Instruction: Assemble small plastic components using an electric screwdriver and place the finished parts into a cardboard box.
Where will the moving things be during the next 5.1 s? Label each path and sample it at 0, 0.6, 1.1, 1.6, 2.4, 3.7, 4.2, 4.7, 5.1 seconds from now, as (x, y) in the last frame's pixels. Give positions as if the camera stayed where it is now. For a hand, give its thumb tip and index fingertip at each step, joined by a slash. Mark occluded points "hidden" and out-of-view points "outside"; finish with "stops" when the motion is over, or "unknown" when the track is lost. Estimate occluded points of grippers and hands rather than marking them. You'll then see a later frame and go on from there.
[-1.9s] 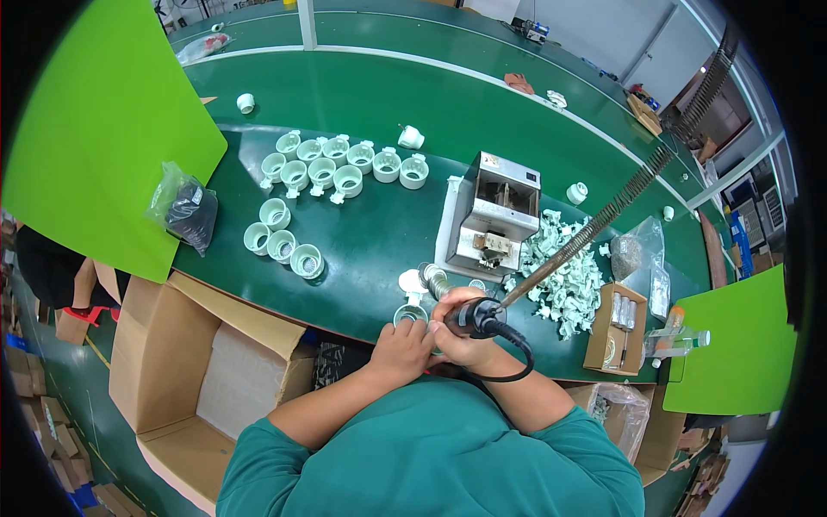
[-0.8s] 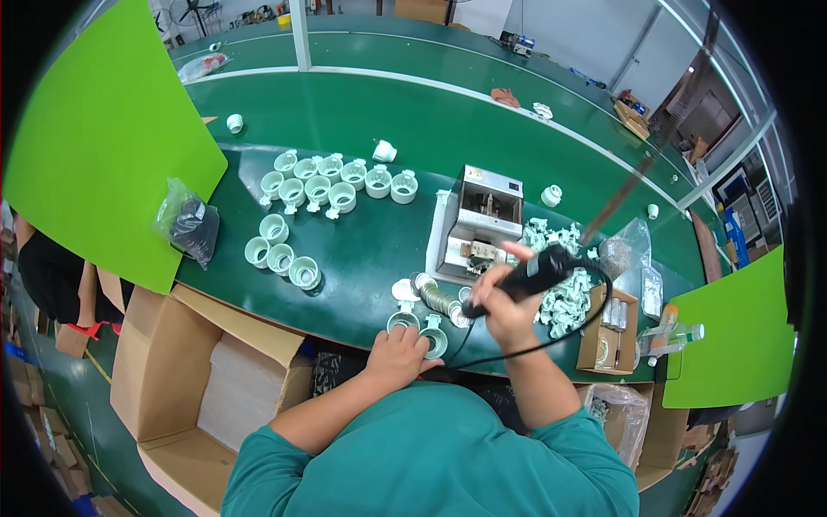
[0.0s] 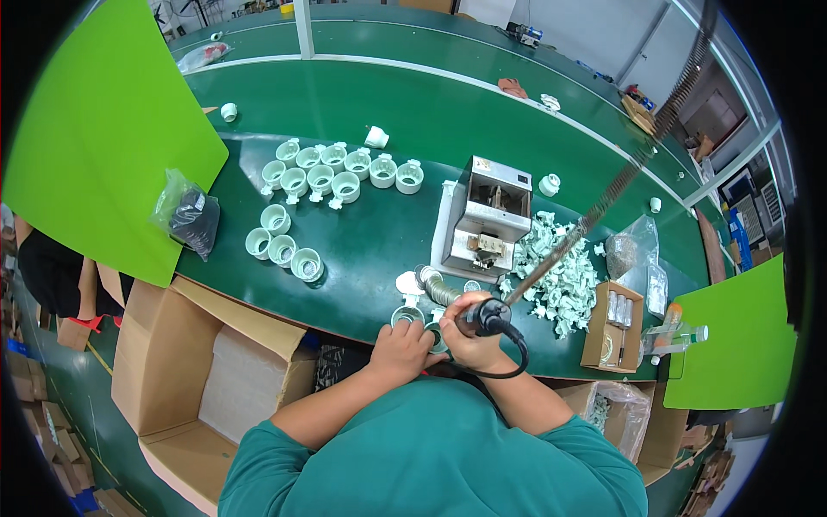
black electric screwdriver: (483, 318) (582, 330) (588, 345) (590, 343) (584, 349) (566, 341) (575, 281) (549, 202) (549, 202)
mint plastic cup: (407, 319) (353, 230) (360, 235) (365, 218) (373, 193) stops
mint plastic cup: (437, 337) (390, 236) (391, 234) (391, 223) (400, 200) stops
mint plastic cup: (282, 249) (282, 249) (282, 249) (282, 249) hidden (327, 266) (326, 273) (413, 322) (418, 325)
mint plastic cup: (306, 264) (306, 264) (306, 264) (306, 264) (306, 264) (348, 285) (351, 284) (436, 339) (438, 344)
small mint plastic clip: hidden hidden hidden hidden hidden hidden hidden (504, 287) (477, 296)
left hand: (440, 355)/(424, 343) (402, 258)/(378, 247) (368, 233)/(373, 226) (378, 215)/(369, 213) (330, 192)/(325, 189) (338, 278)/(323, 277) (358, 310)/(342, 296) (437, 359)/(420, 349) (433, 362)/(428, 346)
right hand: (439, 323)/(454, 300) (524, 319)/(556, 286) (525, 335)/(552, 308) (525, 335)/(550, 308) (530, 340)/(558, 315) (513, 340)/(541, 313) (520, 281)/(548, 257) (502, 285)/(507, 277) (475, 302)/(473, 286)

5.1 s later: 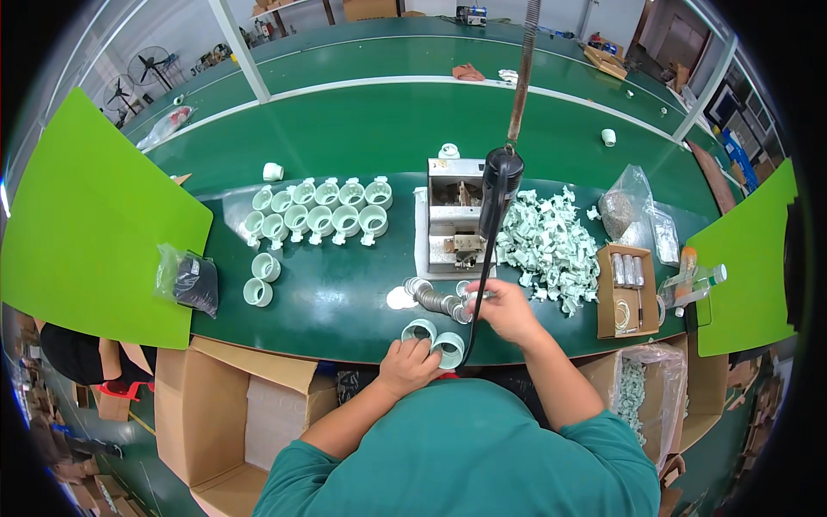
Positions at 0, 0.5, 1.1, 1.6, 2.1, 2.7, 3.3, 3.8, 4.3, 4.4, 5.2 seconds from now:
small mint plastic clip: (473, 295) (425, 301) (414, 320) (411, 320) stops
small mint plastic clip: hidden hidden hidden (523, 278) (522, 292) (512, 298) (509, 304) (493, 302) (462, 334) (463, 332) (445, 331)
left hand: (444, 367)/(435, 354) (446, 367)/(435, 356) (445, 368)/(438, 356) (444, 367)/(433, 357) (445, 367)/(433, 357) (444, 367)/(433, 354) (445, 368)/(434, 355) (447, 369)/(436, 356) (448, 368)/(431, 359) (449, 368)/(430, 360) (452, 371)/(423, 367)
right hand: (472, 301)/(467, 285) (420, 309)/(417, 298) (409, 316)/(410, 307) (521, 285)/(527, 286) (517, 295)/(524, 295) (509, 293)/(508, 289) (512, 299)/(512, 289) (489, 311)/(486, 298) (460, 333)/(466, 333) (461, 332)/(466, 334) (450, 339)/(454, 323)

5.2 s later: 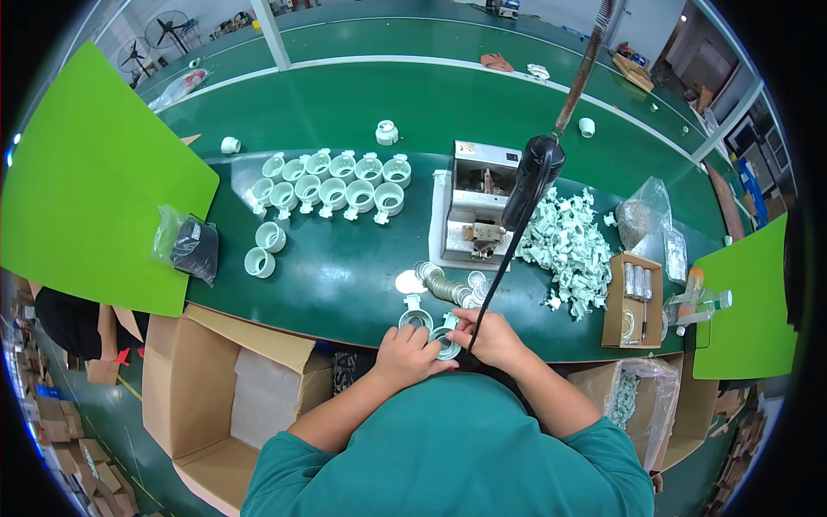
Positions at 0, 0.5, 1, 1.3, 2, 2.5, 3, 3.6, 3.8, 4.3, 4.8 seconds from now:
black electric screwdriver: (532, 181) (540, 177) (511, 229) (456, 296) (421, 304) (520, 228) (544, 224) (503, 276) (460, 296) (426, 338) (534, 225)
left hand: (454, 363)/(425, 356) (456, 357)/(427, 352) (458, 357)/(431, 351) (461, 357)/(440, 341) (452, 353)/(445, 324) (457, 359)/(427, 353) (459, 358)/(428, 353) (459, 358)/(432, 350) (460, 356)/(435, 346) (453, 348)/(433, 338) (457, 357)/(429, 352)
right hand: (454, 330)/(459, 314) (505, 196)/(533, 159) (478, 241)/(493, 198) (419, 313)/(432, 247) (391, 310)/(395, 277) (478, 239)/(496, 208) (499, 227)/(521, 203) (456, 292)/(473, 231) (422, 308)/(429, 256) (404, 323)/(407, 305) (486, 229)/(507, 199)

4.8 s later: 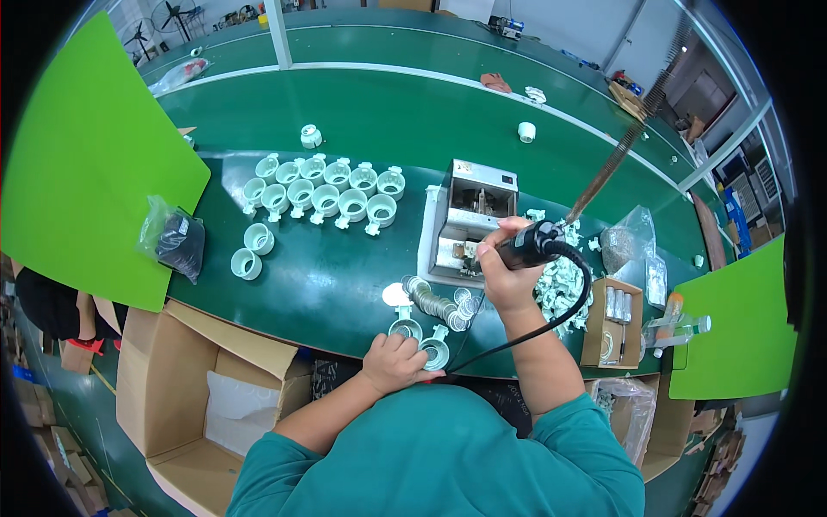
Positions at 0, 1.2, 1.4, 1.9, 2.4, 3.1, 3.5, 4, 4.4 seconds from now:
black electric screwdriver: (527, 247) (496, 293) (537, 239) (517, 332) (484, 332) (551, 324) (542, 327) (536, 330) (533, 328)
mint plastic cup: (404, 332) (403, 331) (405, 329) (405, 329) (406, 330) (309, 287) stops
mint plastic cup: (433, 353) (431, 350) (434, 351) (433, 350) (433, 351) (343, 296) (340, 288) stops
small mint plastic clip: (403, 311) (400, 311) (403, 310) (403, 309) (402, 310) (301, 272) (305, 263) stops
small mint plastic clip: (441, 332) (436, 329) (440, 330) (438, 329) (437, 329) (342, 277) (348, 268) stops
left hand: (439, 369)/(412, 363) (439, 367)/(416, 359) (440, 366)/(414, 359) (441, 366)/(415, 360) (442, 365)/(415, 359) (367, 317)/(339, 311) (345, 312)/(329, 280) (347, 316)/(327, 287) (347, 305)/(329, 294)
right hand: (479, 247)/(502, 219) (449, 308)/(467, 277) (485, 242)/(506, 216) (463, 336)/(484, 284) (441, 336)/(454, 313) (507, 327)/(534, 296) (505, 329)/(526, 304) (500, 330)/(522, 306) (496, 331)/(517, 304)

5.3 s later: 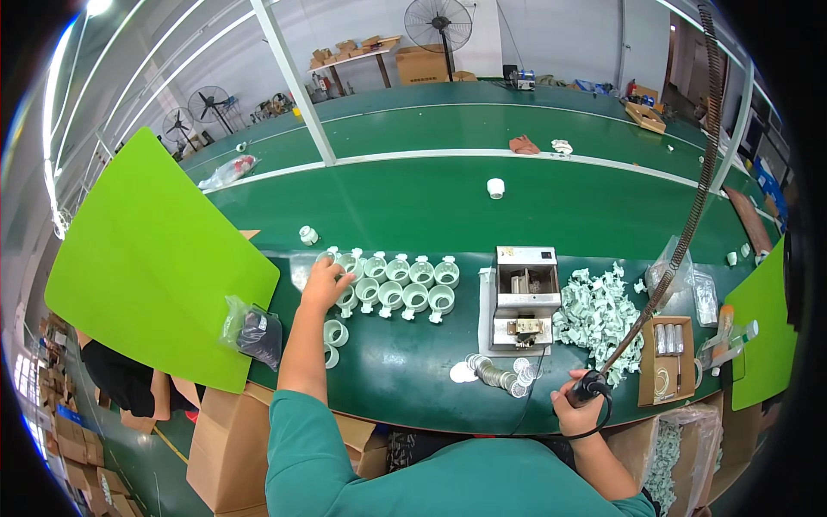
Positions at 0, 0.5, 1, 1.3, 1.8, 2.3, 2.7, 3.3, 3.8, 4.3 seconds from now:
black electric screwdriver: (585, 389) (582, 389) (580, 390) (579, 389) (577, 388) (589, 394) (586, 398) (585, 398) (587, 313) (547, 285)
mint plastic cup: (335, 333) (335, 333) (335, 333) (335, 333) (335, 333) (337, 330) (336, 331) (344, 358) (434, 393) (459, 399)
mint plastic cup: (329, 355) (329, 355) (329, 355) (329, 355) (330, 354) (363, 358) (363, 358) (370, 360) (459, 399) (485, 406)
left hand: (353, 278)/(343, 273) (342, 279)/(335, 251) (329, 272)/(336, 252) (316, 275)/(316, 257) (332, 359)/(322, 345) (338, 343)/(334, 331) (342, 346)/(343, 335) (362, 374)/(362, 362) (460, 416)/(446, 409) (478, 428)/(474, 408)
right hand: (552, 395)/(571, 373) (549, 396)/(568, 373) (548, 396)/(567, 374) (548, 395)/(567, 372) (542, 391)/(561, 366) (552, 394)/(570, 368) (550, 398)/(567, 373) (551, 396)/(568, 370) (557, 324)/(573, 300) (589, 379)/(595, 373)

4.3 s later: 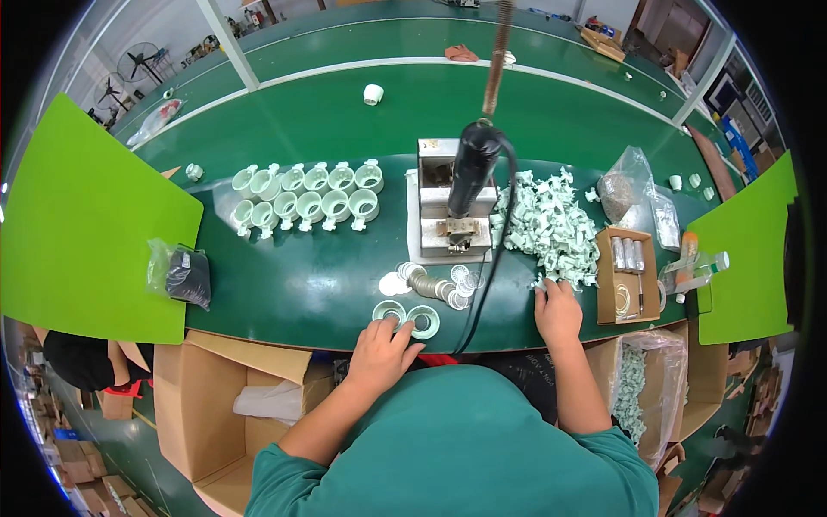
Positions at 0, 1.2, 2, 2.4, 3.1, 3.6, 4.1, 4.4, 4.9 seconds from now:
mint plastic cup: (389, 315) (390, 312) (390, 313) (402, 320) (403, 326) stops
mint plastic cup: (423, 322) (434, 314) (427, 318) (436, 330) (435, 343) stops
small mint plastic clip: (539, 282) (532, 295) (515, 287) (478, 287) (407, 303) stops
small mint plastic clip: hidden hidden hidden hidden hidden hidden (537, 290) (438, 310) (433, 316)
left hand: (418, 347)/(411, 325) (426, 337)/(423, 315) (425, 342)/(418, 322) (430, 350)/(424, 336) (425, 357)/(423, 346) (421, 355)/(418, 347) (426, 354)/(421, 345) (426, 355)/(420, 346) (429, 354)/(417, 351)
right hand: (539, 292)/(545, 285) (525, 297)/(528, 287) (513, 295)/(521, 276) (483, 304)/(479, 280) (405, 304)/(408, 302) (545, 281)/(549, 276) (537, 292)/(538, 280) (445, 307)/(445, 302) (462, 280)/(473, 261)

